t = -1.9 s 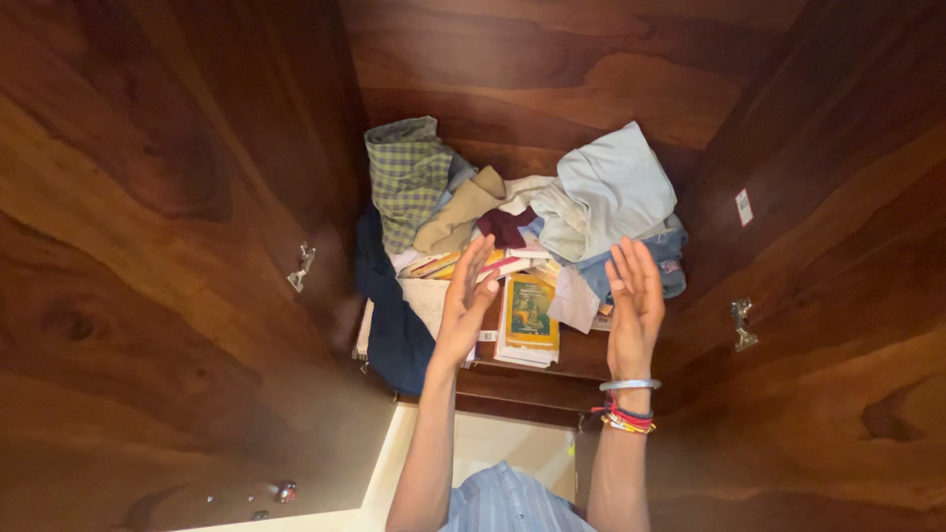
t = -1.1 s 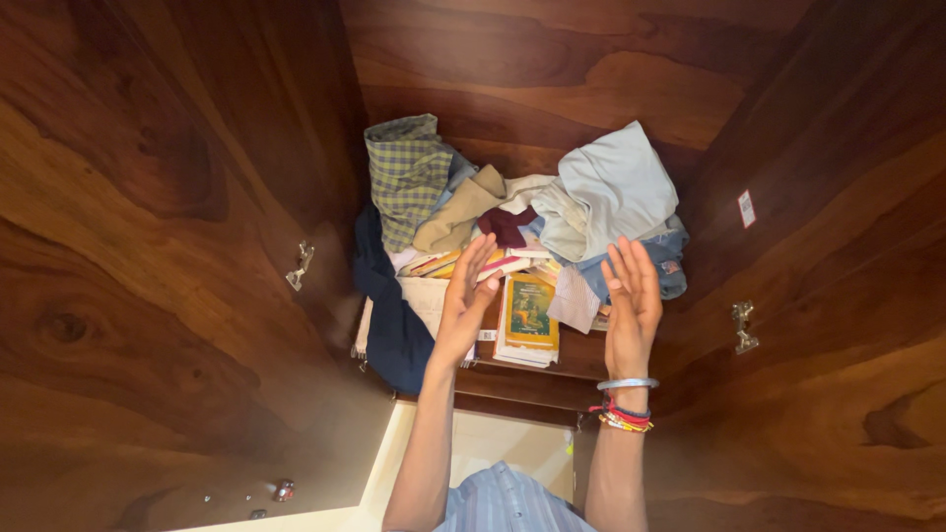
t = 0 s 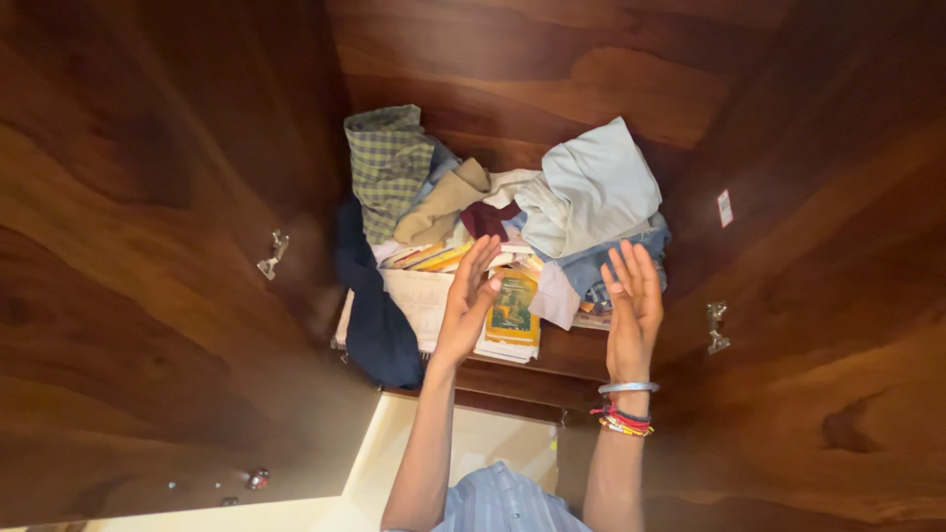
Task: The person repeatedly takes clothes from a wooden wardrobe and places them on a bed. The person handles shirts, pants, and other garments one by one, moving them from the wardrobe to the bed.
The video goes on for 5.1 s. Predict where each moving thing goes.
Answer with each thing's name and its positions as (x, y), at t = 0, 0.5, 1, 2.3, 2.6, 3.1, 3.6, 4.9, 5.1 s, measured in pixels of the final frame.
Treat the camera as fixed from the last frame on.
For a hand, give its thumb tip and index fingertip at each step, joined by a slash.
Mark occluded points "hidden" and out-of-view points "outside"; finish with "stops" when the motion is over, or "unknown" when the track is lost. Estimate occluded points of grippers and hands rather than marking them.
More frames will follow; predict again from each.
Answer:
pale blue jeans: (594, 188) (594, 188) (594, 188) (570, 162) (571, 148) (481, 172) (292, 365) outside outside
left hand: (498, 281)/(486, 239) (513, 283)/(500, 242) (498, 223)/(492, 191) (530, 196)/(519, 206) (522, 181)/(521, 176) (432, 219)/(423, 207) (259, 437)/(236, 417) outside outside
right hand: (616, 283)/(635, 247) (625, 279)/(642, 244) (617, 237)/(637, 212) (594, 150)/(615, 140) (603, 128)/(610, 128) (526, 151)/(522, 146) (341, 315)/(325, 292) outside outside

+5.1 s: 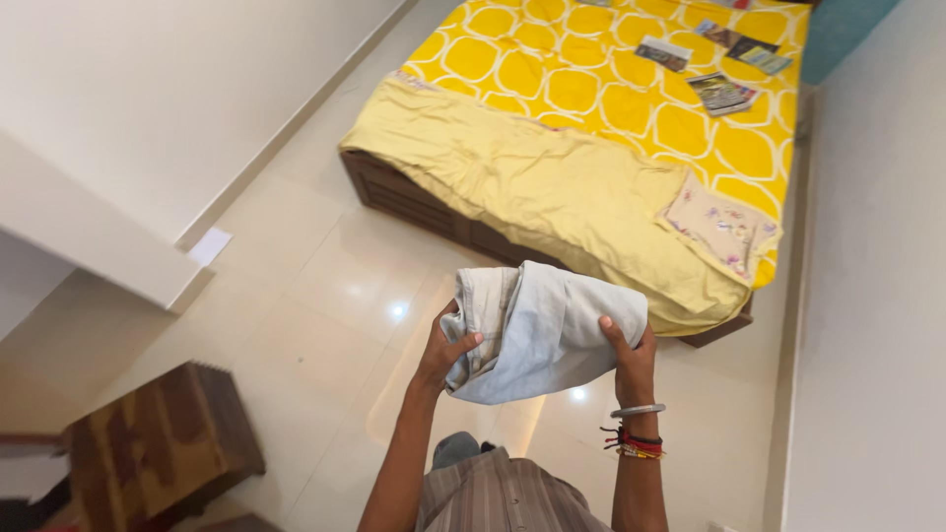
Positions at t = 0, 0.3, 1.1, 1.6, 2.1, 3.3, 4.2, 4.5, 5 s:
pale blue jeans: (542, 331) (529, 237) (531, 89) (544, 47) (541, 2) (562, 113) stops
left hand: (482, 337)/(480, 297) (471, 237)/(476, 207) (471, 63)/(473, 73) (501, 15)/(496, 15) outside (536, 35)/(562, 35) (469, 379)/(511, 396) (487, 482)/(533, 509) outside
right hand: (605, 320)/(611, 304) (585, 229)/(594, 220) (580, 81)/(593, 76) (599, 32)/(602, 51) (577, 10)/(594, 3) (557, 108)/(581, 117) (399, 494)/outside outside outside

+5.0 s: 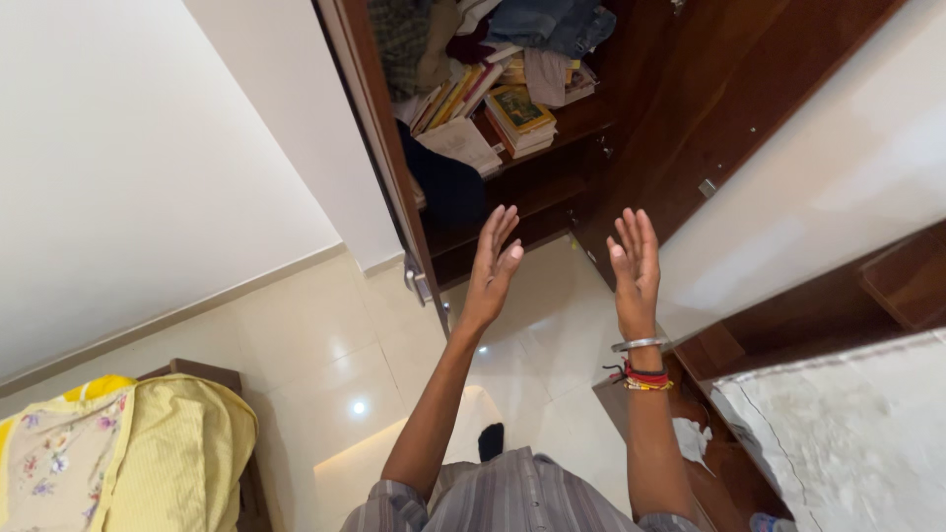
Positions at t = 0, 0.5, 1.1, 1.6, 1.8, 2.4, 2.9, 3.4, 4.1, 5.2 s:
green plaid shirt: (402, 44) (402, 44) (402, 44) (402, 44) (402, 44) outside (405, 2) (440, 100) (426, 252) (225, 504)
left hand: (518, 250)/(502, 208) (512, 140)/(490, 108) (467, 18)/outside outside outside outside (405, 39)/(378, 33) (427, 100)/(389, 85) (399, 250)/(380, 238) outside
right hand: (618, 246)/(640, 211) (586, 132)/(609, 100) outside outside outside outside outside (447, 50)/(420, 45) (419, 184)/(387, 193) (98, 494)/(99, 503)

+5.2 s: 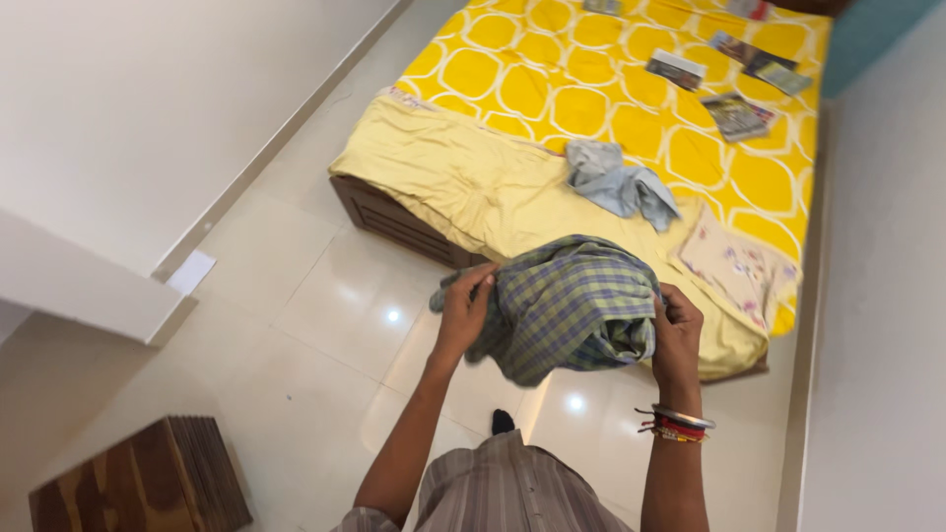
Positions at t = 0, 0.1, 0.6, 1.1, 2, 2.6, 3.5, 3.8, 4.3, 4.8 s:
green plaid shirt: (565, 307) (554, 273) (470, 190) (446, 90) outside (463, 106) (463, 106) (463, 106) (463, 106) hidden
left hand: (491, 274)/(497, 262) (470, 252)/(476, 240) (383, 167)/(387, 162) (377, 89)/(377, 81) outside outside (480, 68)/(507, 58) (490, 210)/(524, 193) outside/(535, 531) outside
right hand: (650, 295)/(642, 289) (629, 258)/(622, 252) (532, 147)/(535, 136) (509, 67)/(511, 52) outside outside (510, 157)/(541, 166) (508, 306)/(545, 334) outside outside

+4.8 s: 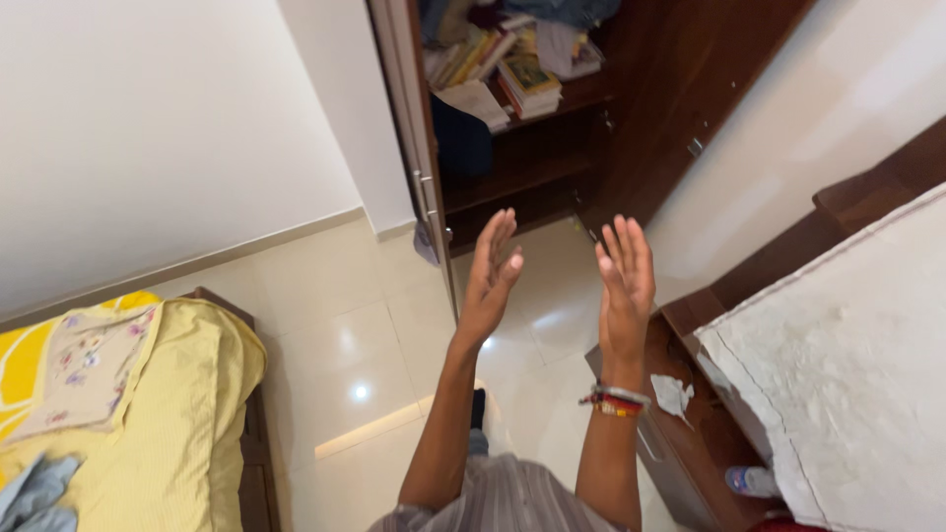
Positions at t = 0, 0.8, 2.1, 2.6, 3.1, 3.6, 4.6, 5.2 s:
medium blue jeans: (562, 9) (562, 9) (562, 9) (562, 12) outside (521, 3) (414, 227) (351, 359)
left hand: (519, 258)/(503, 211) (530, 62)/(519, 37) outside outside outside outside (475, 235)/(425, 238) (377, 451)/(362, 413)
right hand: (603, 258)/(630, 221) (630, 73)/(653, 52) outside outside outside outside (451, 165)/(408, 159) (370, 311)/(332, 319)

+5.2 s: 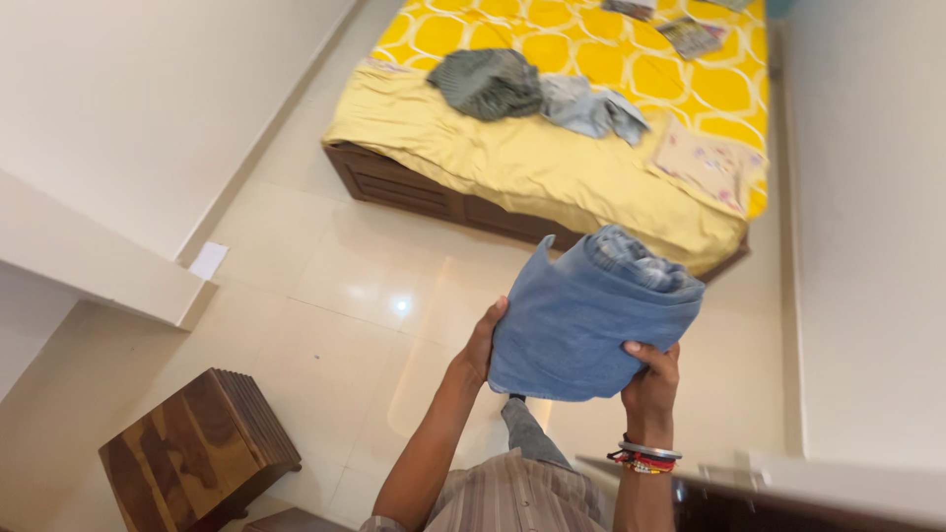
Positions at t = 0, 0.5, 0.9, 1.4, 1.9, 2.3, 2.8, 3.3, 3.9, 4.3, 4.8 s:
medium blue jeans: (591, 318) (563, 180) (580, 95) (575, 43) (605, 15) outside outside stops
left hand: (502, 302)/(538, 305) (492, 166)/(508, 175) (524, 81)/(520, 94) (539, 4)/(540, 19) outside outside outside outside outside outside (572, 184)/(609, 232)
right hand: (634, 347)/(640, 310) (597, 191)/(606, 171) (617, 96)/(634, 86) (621, 48)/(624, 53) (645, 35)/(647, 39) outside outside outside outside (623, 73)/(648, 92) (471, 290)/(492, 345)

